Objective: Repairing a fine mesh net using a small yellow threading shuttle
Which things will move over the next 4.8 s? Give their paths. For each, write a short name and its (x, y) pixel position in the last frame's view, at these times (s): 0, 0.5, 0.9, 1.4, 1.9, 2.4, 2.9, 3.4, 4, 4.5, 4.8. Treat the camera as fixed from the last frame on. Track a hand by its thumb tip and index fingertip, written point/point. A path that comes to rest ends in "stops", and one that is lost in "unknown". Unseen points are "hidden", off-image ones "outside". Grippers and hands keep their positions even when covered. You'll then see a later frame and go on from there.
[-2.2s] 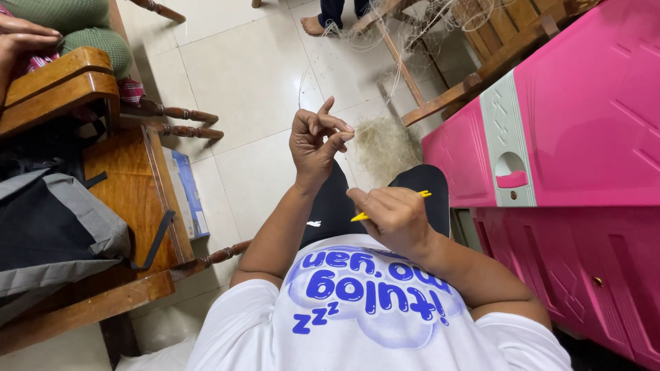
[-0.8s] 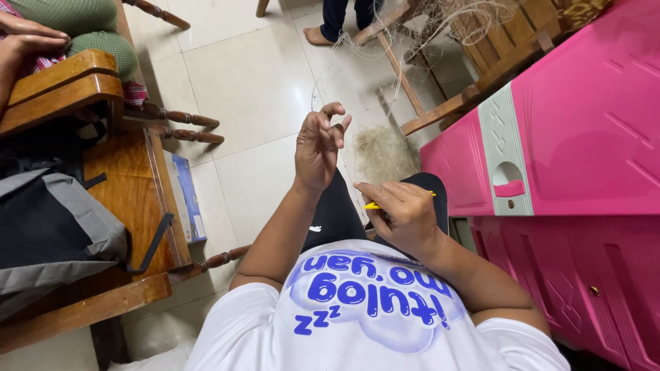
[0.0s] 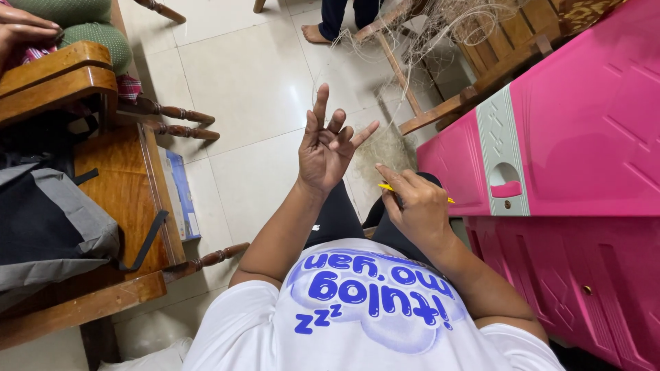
yellow threading shuttle: (415, 194) (409, 200) (412, 200) (406, 184) (408, 126) (389, 129) (390, 146) (378, 138) (425, 94) (416, 96) (409, 94)
fine mesh net: (415, 46) (434, 55) (422, 51) (413, 48) (423, 47) (417, 38) (412, 48) (400, 48) (412, 44) (410, 46) (407, 49)
left hand: (310, 114)/(324, 86) (364, 129)/(375, 134) (323, 119)/(335, 120) (312, 133)/(320, 92) (331, 145)/(343, 109) (329, 127)/(343, 122) (315, 129)/(327, 142) (297, 125)/(312, 142) (303, 151)/(321, 149) stops
right hand: (385, 189)/(378, 170) (375, 195)/(369, 184) (378, 194)/(372, 183) (392, 182)/(389, 152) (365, 126)/(362, 116) (349, 122)/(345, 93) (352, 138)/(347, 129) (386, 148)/(359, 110) (391, 98)/(374, 108) (385, 102)/(367, 109) (376, 100)/(364, 106)

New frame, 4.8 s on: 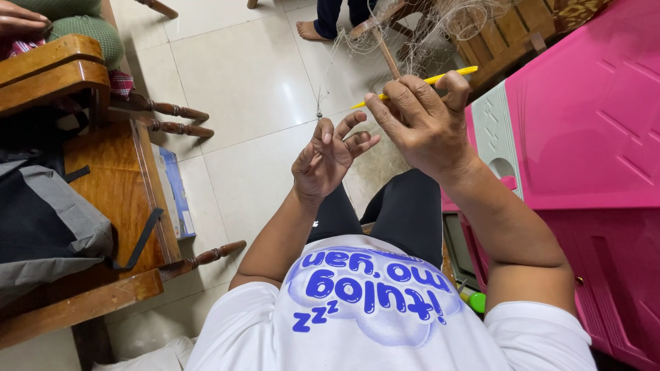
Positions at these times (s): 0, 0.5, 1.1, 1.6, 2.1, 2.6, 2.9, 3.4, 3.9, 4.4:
yellow threading shuttle: (415, 88) (386, 95) (303, 223) (304, 223) (412, 137) (419, 81) (406, 89) (386, 106) (339, 162) (393, 179)
left hand: (307, 148)/(326, 145) (309, 157)/(324, 133) (303, 147)/(327, 139) (352, 138)/(324, 139) (342, 121)/(316, 136) (347, 129)/(322, 141) (345, 126)/(320, 140) (345, 125)/(321, 142) (349, 125)/(323, 141) (342, 121)/(319, 141)
right hand: (382, 93)/(369, 99) (360, 117)/(352, 121) (291, 244)/(279, 245) (293, 240)/(287, 240) (373, 148)/(363, 146) (389, 86)/(376, 101) (380, 94)/(364, 108) (358, 118)/(352, 130) (322, 193)/(319, 194) (385, 185)/(386, 168)

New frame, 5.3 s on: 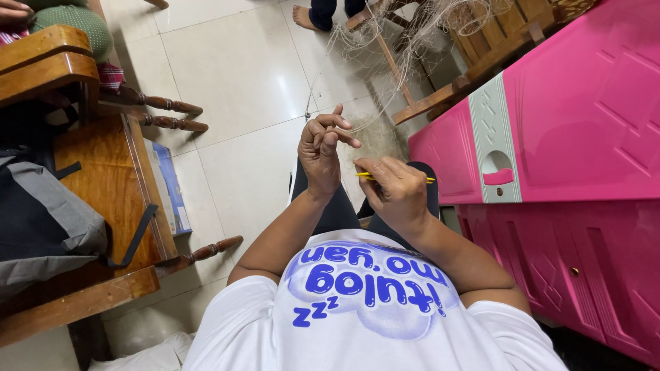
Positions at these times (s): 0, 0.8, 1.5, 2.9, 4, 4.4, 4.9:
yellow threading shuttle: (395, 177) (390, 179) (387, 182) (357, 153) (355, 163) stops
fine mesh net: (408, 43) (414, 41) (399, 41) (397, 50) (399, 53) (402, 52) (405, 52)
left hand: (331, 134)/(323, 147) (318, 158)/(313, 138) (278, 152)/(299, 132) (343, 163)/(319, 160) (324, 148)/(344, 162) (334, 147)/(333, 160) (331, 140)/(337, 162)
right hand: (360, 169)/(356, 167) (353, 175)/(348, 173) (359, 176)/(351, 172) (363, 153)/(358, 147) (356, 159)/(357, 149) (362, 156)/(362, 150) (356, 157)/(357, 152)

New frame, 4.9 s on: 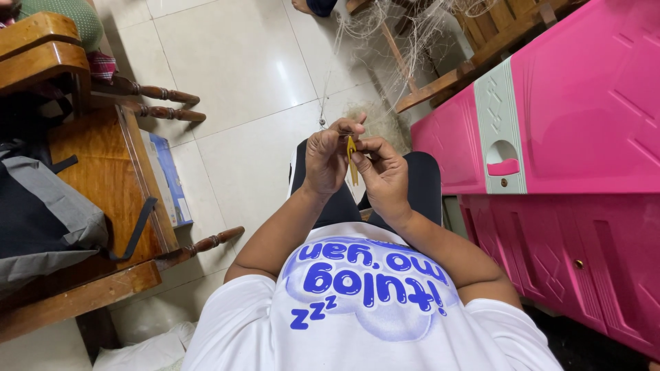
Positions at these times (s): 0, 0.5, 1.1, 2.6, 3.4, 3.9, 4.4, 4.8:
yellow threading shuttle: (353, 157) (355, 142) (355, 144) (409, 156) (388, 97) (367, 107) (290, 240) (294, 232)
fine mesh net: (406, 39) (407, 38) (407, 39) (401, 24) (403, 13) (403, 23) stops
left hand: (328, 135)/(335, 157) (328, 132)/(336, 164) (349, 169)/(329, 159) (332, 115)/(308, 145) (320, 111)/(305, 144) (332, 118)/(316, 141) (326, 118)/(307, 144) (318, 118)/(302, 144)
right hand: (354, 152)/(356, 147) (358, 146)/(372, 143) (355, 142)/(352, 136) (368, 166)/(363, 183) (359, 98)/(346, 104) (336, 111)/(334, 117) (276, 260)/(266, 257) (280, 250)/(272, 248)

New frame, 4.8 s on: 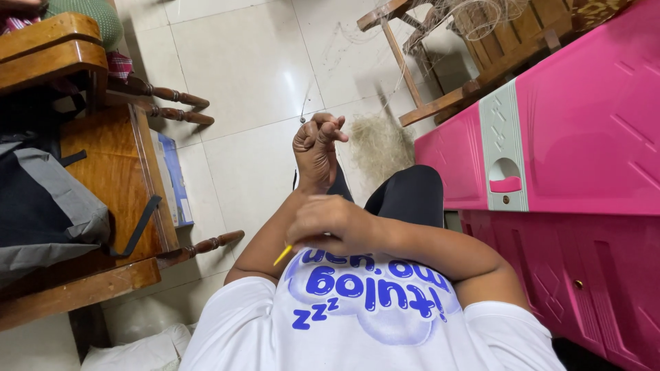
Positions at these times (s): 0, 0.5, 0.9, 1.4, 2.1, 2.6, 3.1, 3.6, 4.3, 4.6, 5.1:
yellow threading shuttle: (303, 231) (403, 142) (392, 137) (363, 139) (283, 216) (415, 107) (396, 105) (335, 179) (393, 175) (391, 179) (384, 177)
left hand: (329, 124)/(312, 148) (313, 130)/(318, 143) (317, 135)/(323, 145) (279, 151)/(307, 138) (350, 140)/(315, 138) (340, 125)/(316, 135) (340, 128)/(319, 136) (348, 129)/(322, 139) (346, 133)/(321, 141) (337, 128)/(319, 139) (324, 130)/(314, 133)
right hand: (288, 248)/(281, 245) (382, 133)/(377, 133) (368, 128)/(361, 130) (343, 139)/(345, 135) (259, 230)/(257, 230) (399, 87)/(369, 114) (365, 110)/(376, 108) (329, 188)/(318, 194) (363, 166)/(355, 157) (357, 171)/(350, 165) (348, 171)/(347, 167)

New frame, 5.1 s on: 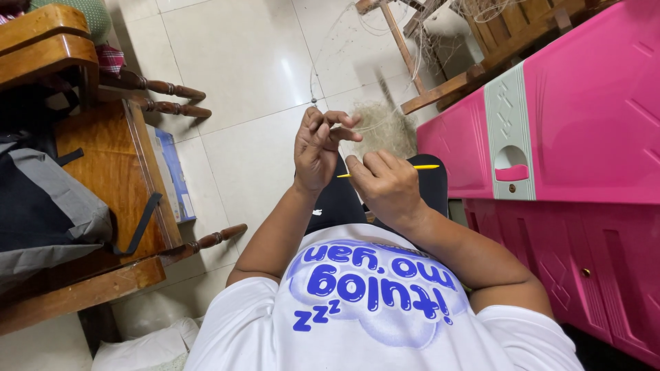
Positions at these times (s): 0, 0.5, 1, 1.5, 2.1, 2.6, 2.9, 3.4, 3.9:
yellow threading shuttle: (389, 171) (367, 181) (363, 179) (362, 181) (359, 183) (355, 195) (365, 151) (349, 147) (335, 153)
fine mesh net: (423, 33) (419, 37) (419, 38) (420, 37) (418, 34) (410, 35) (411, 35) (415, 38) (415, 41)
left hand: (325, 124)/(315, 128) (331, 133)/(312, 129) (334, 139)/(310, 129) (335, 142)/(312, 130) (324, 147)/(306, 136) (324, 151)/(302, 133) (321, 138)/(307, 130) (325, 133)/(315, 135) (303, 126)/(322, 135)
right hand: (351, 166)/(350, 162) (337, 179)/(329, 165) (329, 180)/(324, 161) (329, 182)/(321, 160) (330, 189)/(319, 167) (355, 198)/(338, 171) (362, 155)/(356, 134) (348, 148)/(344, 143) (340, 153)/(339, 142)

